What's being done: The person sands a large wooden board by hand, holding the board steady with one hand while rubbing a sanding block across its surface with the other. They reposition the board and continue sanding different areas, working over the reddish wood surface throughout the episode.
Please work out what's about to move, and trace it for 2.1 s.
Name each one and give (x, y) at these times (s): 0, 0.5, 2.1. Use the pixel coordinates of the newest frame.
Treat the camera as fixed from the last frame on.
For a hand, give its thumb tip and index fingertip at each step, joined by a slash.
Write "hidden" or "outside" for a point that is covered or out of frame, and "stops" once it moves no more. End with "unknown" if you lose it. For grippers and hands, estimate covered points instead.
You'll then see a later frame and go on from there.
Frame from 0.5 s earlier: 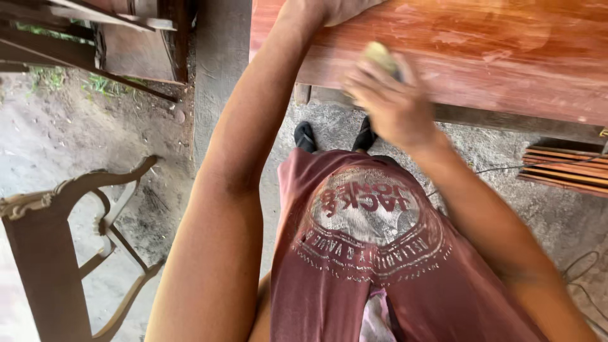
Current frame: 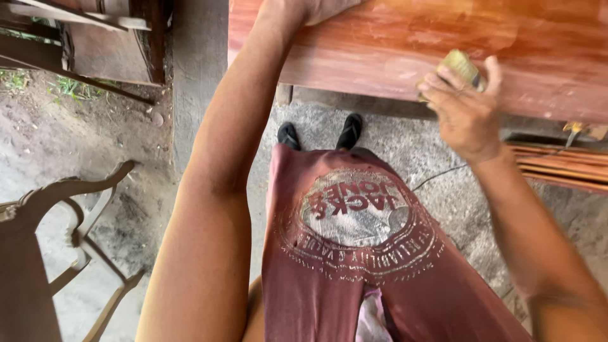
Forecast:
yellowish sanding block: (461, 72) (389, 52) (434, 76)
right hand: (416, 89)/(412, 92) (365, 84)/(363, 80) outside

